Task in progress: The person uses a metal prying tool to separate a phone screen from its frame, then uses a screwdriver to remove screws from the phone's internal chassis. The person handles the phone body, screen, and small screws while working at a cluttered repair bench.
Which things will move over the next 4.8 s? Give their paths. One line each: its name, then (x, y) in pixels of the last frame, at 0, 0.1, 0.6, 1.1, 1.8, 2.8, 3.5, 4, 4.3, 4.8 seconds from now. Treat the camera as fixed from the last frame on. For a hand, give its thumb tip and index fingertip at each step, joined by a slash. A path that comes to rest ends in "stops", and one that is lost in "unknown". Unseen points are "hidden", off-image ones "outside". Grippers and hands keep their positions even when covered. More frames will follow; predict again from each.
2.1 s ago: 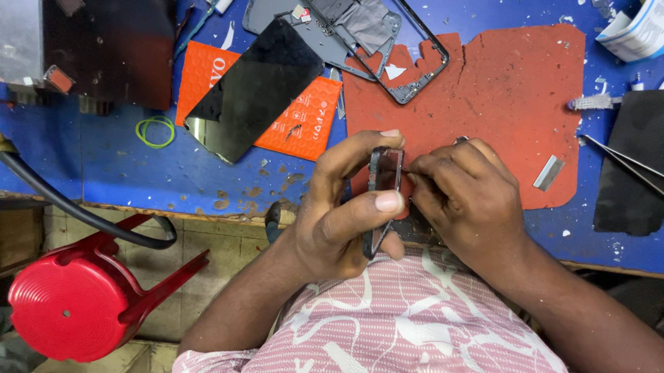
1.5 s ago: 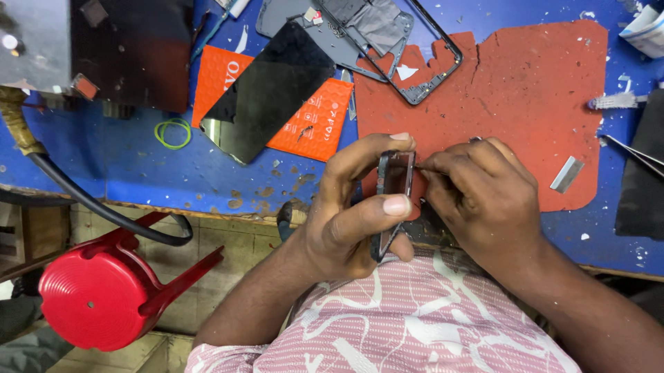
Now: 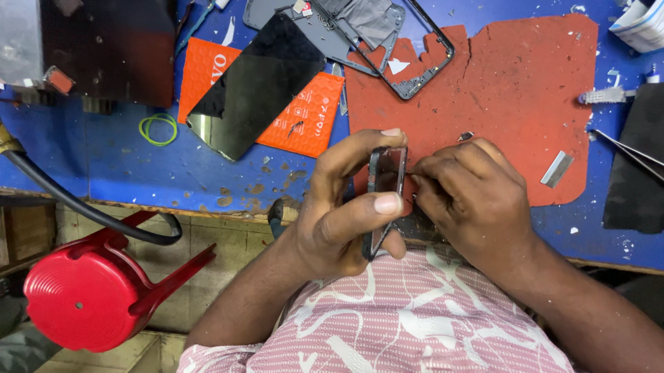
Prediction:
black phone chassis: (385, 197) (385, 197) (384, 198) (384, 197) (385, 196) (385, 197) (385, 200) (385, 202) (388, 215) (385, 222)
thin metal prying tool: (415, 175) (416, 171) (416, 171) (417, 176) (415, 174) (413, 187) (413, 195) (412, 207) stops
left hand: (414, 249)/(395, 200) (414, 249)/(396, 200) (415, 246)/(393, 200) (415, 241)/(394, 199) (415, 245)/(393, 199) (415, 245)/(397, 200) (412, 246)/(394, 204) (413, 253)/(396, 212) (405, 250)/(398, 225) (407, 261)/(394, 261)
right hand: (418, 181)/(421, 167) (420, 178)/(422, 165) (420, 177)/(423, 164) (419, 183)/(423, 171) (417, 183)/(421, 169) (416, 197)/(420, 183) (417, 205)/(419, 188) (417, 217)/(416, 200) (414, 220)/(416, 206) (414, 219)/(415, 201)

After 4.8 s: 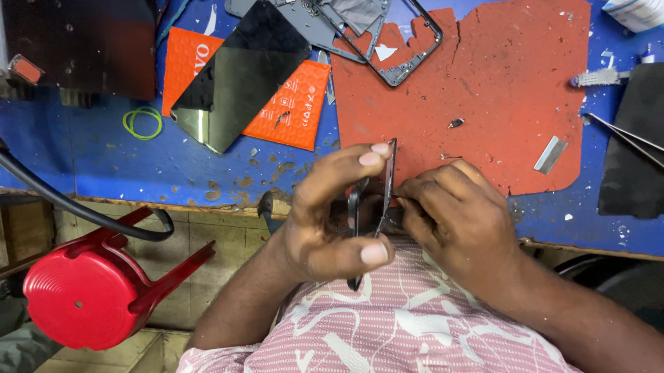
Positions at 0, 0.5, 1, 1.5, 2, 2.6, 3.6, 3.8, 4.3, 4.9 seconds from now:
black phone chassis: (371, 211) (373, 221) (343, 199) (342, 196) (377, 229) (377, 229) (383, 207) (375, 210) stops
thin metal prying tool: (405, 199) (446, 187) (442, 168) (405, 168) (402, 179) (409, 175) (436, 162) (423, 154) (403, 151) (402, 150)
left hand: (396, 251)/(379, 249) (404, 273)/(372, 319) (381, 227)/(330, 250) (378, 224)/(334, 241) (388, 232)/(403, 317) (388, 233)/(403, 316) (392, 221)/(411, 290) (393, 245)/(398, 294) (386, 253)/(366, 286) (389, 262)/(368, 282)
right hand: (405, 208)/(405, 190) (427, 186)/(424, 175) (440, 177)/(433, 159) (404, 173)/(405, 159) (403, 188)/(404, 173) (409, 183)/(410, 170) (425, 164)/(428, 155) (416, 156)/(417, 145) (404, 155)/(405, 144) (403, 154)/(406, 144)

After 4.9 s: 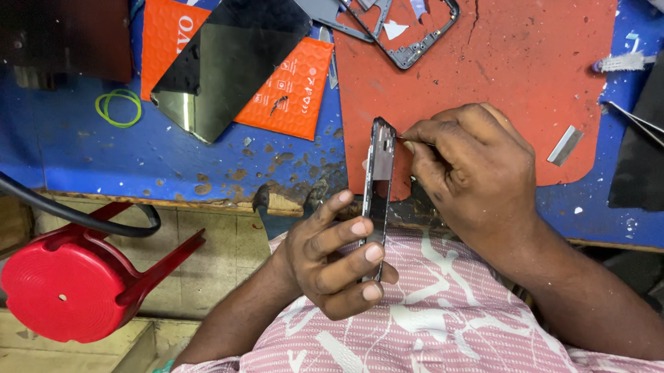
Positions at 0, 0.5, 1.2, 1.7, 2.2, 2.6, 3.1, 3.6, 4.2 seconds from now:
black phone chassis: (378, 201) (380, 202) (384, 201) (384, 186) (384, 188) (384, 187) (387, 185) (385, 180) (381, 179)
thin metal prying tool: (411, 140) (409, 140) (404, 177) (402, 161) (399, 195) (397, 219) (411, 235) (425, 250) (409, 137)
left hand: (393, 259)/(375, 284) (394, 270)/(380, 281) (392, 274)/(395, 284) (387, 252)/(396, 261) (387, 251)/(388, 256) (386, 263)/(391, 255) (388, 256)/(397, 253) (396, 257)/(392, 250) (394, 252)/(382, 247)
right hand: (411, 144)/(416, 134) (411, 144)/(411, 135) (410, 184)/(409, 169) (411, 167)/(409, 154) (408, 202)/(406, 188) (404, 229)/(406, 211) (403, 254)/(406, 240) (415, 249)/(418, 240) (411, 136)/(410, 127)

